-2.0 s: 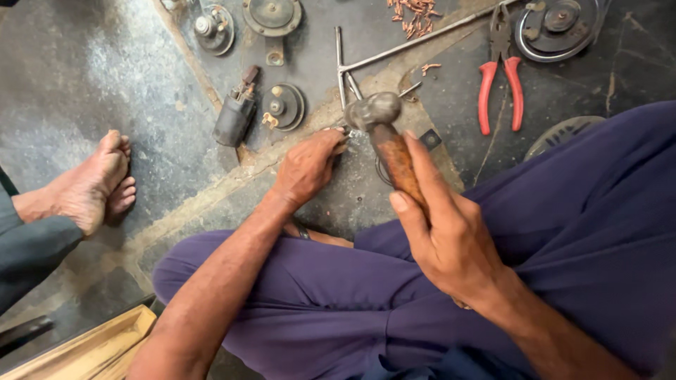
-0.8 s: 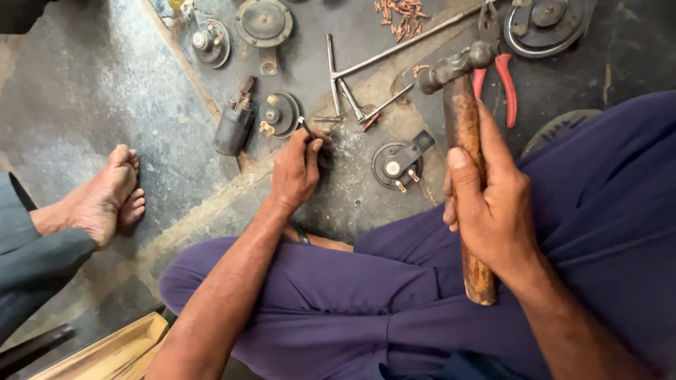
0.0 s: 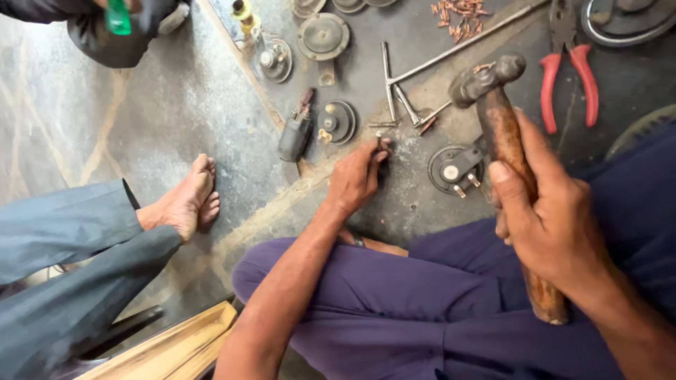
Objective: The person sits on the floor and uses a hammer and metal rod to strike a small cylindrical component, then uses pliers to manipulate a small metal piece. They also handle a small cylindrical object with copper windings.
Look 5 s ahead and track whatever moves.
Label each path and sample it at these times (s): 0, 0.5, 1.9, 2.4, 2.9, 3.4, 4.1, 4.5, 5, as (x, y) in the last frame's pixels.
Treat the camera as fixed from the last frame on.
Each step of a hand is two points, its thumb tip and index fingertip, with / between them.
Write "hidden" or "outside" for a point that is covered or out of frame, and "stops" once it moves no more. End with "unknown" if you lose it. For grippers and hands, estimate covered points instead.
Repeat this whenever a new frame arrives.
ball-peen hammer with wooden handle: (511, 164) (481, 163) (483, 163) (478, 165) (422, 189) (404, 208) (474, 155) (472, 160) (423, 182)
thin metal rod: (378, 144) (358, 142) (354, 140) (358, 144) hidden hidden (348, 133) (359, 141) (362, 143)
left hand: (368, 157)/(372, 144) (362, 152)/(363, 147) (361, 151)/(360, 145) (363, 152)/(362, 145) (362, 156)/(365, 142) (358, 155)/(359, 140) (354, 148)/(353, 139) (359, 155)/(358, 141) (356, 159)/(360, 142)
right hand: (486, 167)/(501, 108) (466, 172)/(484, 116) (469, 175)/(486, 119) (465, 175)/(482, 119) (415, 205)/(425, 145) (405, 219)/(411, 160) (469, 165)/(479, 110) (464, 173)/(477, 116) (420, 202)/(429, 141)

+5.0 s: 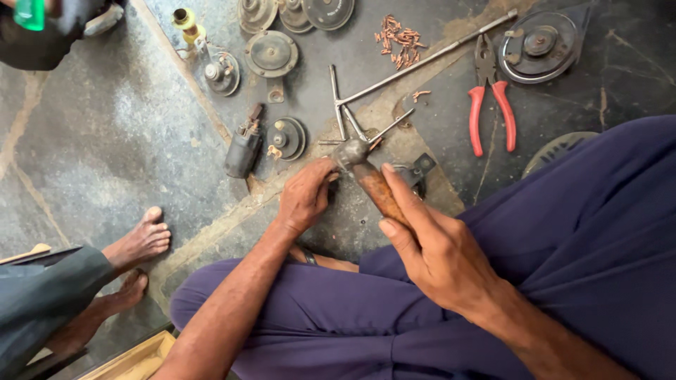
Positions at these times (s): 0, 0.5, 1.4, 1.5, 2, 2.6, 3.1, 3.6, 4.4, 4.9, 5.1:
ball-peen hammer with wooden handle: (389, 203) (400, 200) (460, 177) (454, 181) (452, 180) (446, 182) (402, 209) (399, 211) (450, 190) (397, 207) (424, 200)
thin metal rod: (334, 163) (338, 165) (321, 155) (321, 159) (330, 164) (335, 167) (345, 174) (339, 172) (333, 166) (343, 175) (345, 169)
left hand: (329, 179)/(332, 162) (330, 178)/(332, 164) (324, 164)/(327, 158) (327, 166)/(330, 161) (332, 173)/(337, 166) (335, 177)/(340, 170) (338, 183)/(343, 170) (333, 183)/(336, 172) (333, 177)/(341, 169) (337, 183)/(341, 169) (338, 183)/(343, 170)
right hand: (387, 222)/(393, 164) (410, 226)/(423, 164) (450, 186)/(465, 132) (446, 190)/(460, 135) (441, 189)/(455, 137) (437, 193)/(451, 141) (401, 225)/(411, 170) (398, 223)/(406, 173) (439, 183)/(439, 139) (395, 223)/(404, 166) (436, 228)/(450, 165)

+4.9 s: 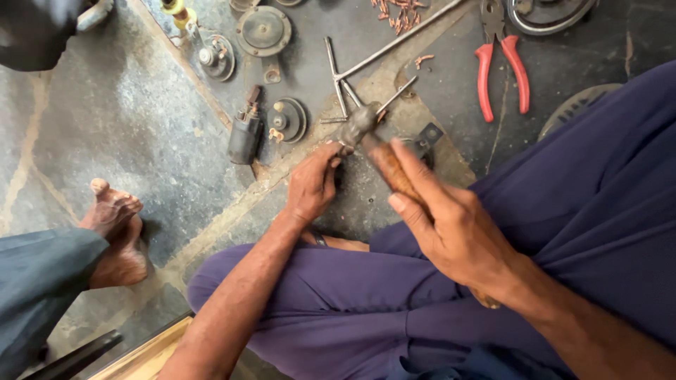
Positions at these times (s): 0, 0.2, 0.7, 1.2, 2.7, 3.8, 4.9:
ball-peen hammer with wooden handle: (397, 179) (425, 169) (464, 143) (627, 152) (410, 164) (455, 130) (475, 122)
thin metal rod: (342, 151) (343, 145) (323, 130) (314, 125) (339, 140) (330, 141) (316, 127)
left hand: (336, 160)/(339, 145) (337, 160)/(342, 146) (325, 149)/(327, 142) (324, 139)/(330, 134) (336, 154)/(340, 143) (331, 153)/(335, 143) (325, 146)/(331, 141)
right hand: (396, 196)/(403, 135) (439, 198)/(453, 128) (458, 160)/(466, 93) (672, 118)/(611, 138) (408, 177)/(409, 113) (444, 140)/(449, 80) (465, 130)/(475, 66)

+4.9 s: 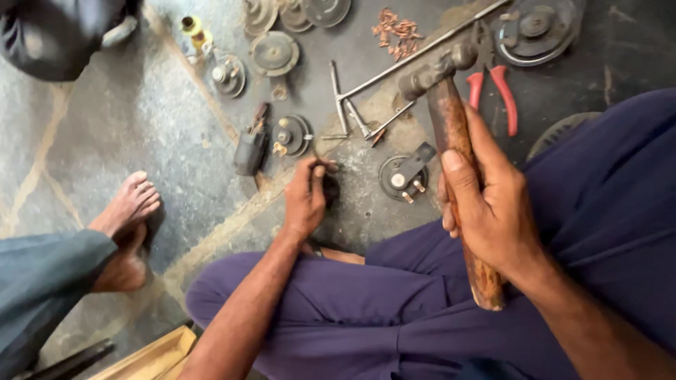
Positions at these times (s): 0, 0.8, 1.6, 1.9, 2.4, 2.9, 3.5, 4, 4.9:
ball-peen hammer with wooden handle: (456, 153) (383, 201) (394, 191) (427, 184) (410, 170) (430, 116) (438, 119) (436, 100) (457, 60)
thin metal rod: (315, 151) hidden (329, 161) (328, 162) (308, 146) (272, 218) stops
red cylindrical housing: (331, 190) (331, 190) (331, 190) (331, 190) (331, 190) (297, 198) (254, 207) (266, 188) (312, 188)
left hand: (323, 169)/(328, 164) (327, 180)/(331, 166) (328, 175)/(330, 163) (330, 176)/(331, 163) (316, 163)/(317, 156) (338, 178)/(316, 150) (301, 217)/(254, 181) (291, 185)/(259, 169) (294, 162)/(268, 162)
right hand: (446, 160)/(455, 103) (381, 215)/(380, 161) (392, 207)/(394, 150) (426, 205)/(438, 138) (403, 183)/(409, 127) (417, 121)/(442, 60) (428, 137)/(458, 69) (426, 122)/(455, 53) (450, 106)/(480, 24)

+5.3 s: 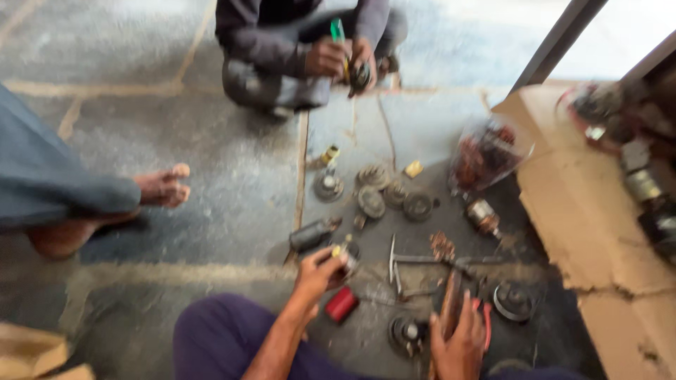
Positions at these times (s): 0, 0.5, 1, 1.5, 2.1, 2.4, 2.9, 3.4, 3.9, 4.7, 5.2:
ball-peen hammer with wooden handle: (452, 301) (471, 282) stops
small spool with copper windings: (342, 260) (397, 300) (394, 306) (395, 313) (397, 313) (397, 315) (397, 316) (398, 320) (393, 314) (394, 320) (394, 315)
left hand: (346, 260)/(343, 254) (398, 309)/(393, 287) (397, 325)/(391, 297) (401, 335)/(394, 305) (402, 331)/(401, 305) (401, 334)/(399, 310) (400, 330)/(400, 307) (405, 341)/(397, 310) (399, 334)/(396, 304) (398, 337)/(399, 312) (399, 335)/(396, 306)
right hand: (434, 319)/(468, 295) (409, 319)/(422, 295) (411, 316)/(413, 305) (410, 318)/(411, 307) (417, 316)/(415, 306) (412, 317)/(410, 306) (413, 316)/(410, 309) (412, 326)/(413, 321) (421, 318)/(422, 313) (409, 326)/(404, 319) (410, 328)/(409, 314)

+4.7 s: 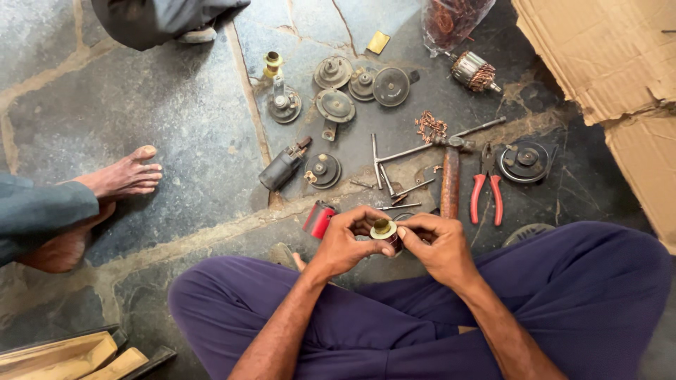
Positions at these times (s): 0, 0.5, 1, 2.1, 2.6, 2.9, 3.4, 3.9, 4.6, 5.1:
small spool with copper windings: (384, 231) (381, 228) (390, 237) (372, 204) (377, 213) (379, 219) (384, 228) (386, 237) (383, 233) (385, 229)
left hand: (390, 249)/(388, 222) (390, 247)/(383, 217) (395, 259)/(391, 223) (382, 216)/(389, 200) unknown
right hand: (401, 232)/(396, 226) (399, 238)/(396, 223) (415, 232)/(418, 224) unknown

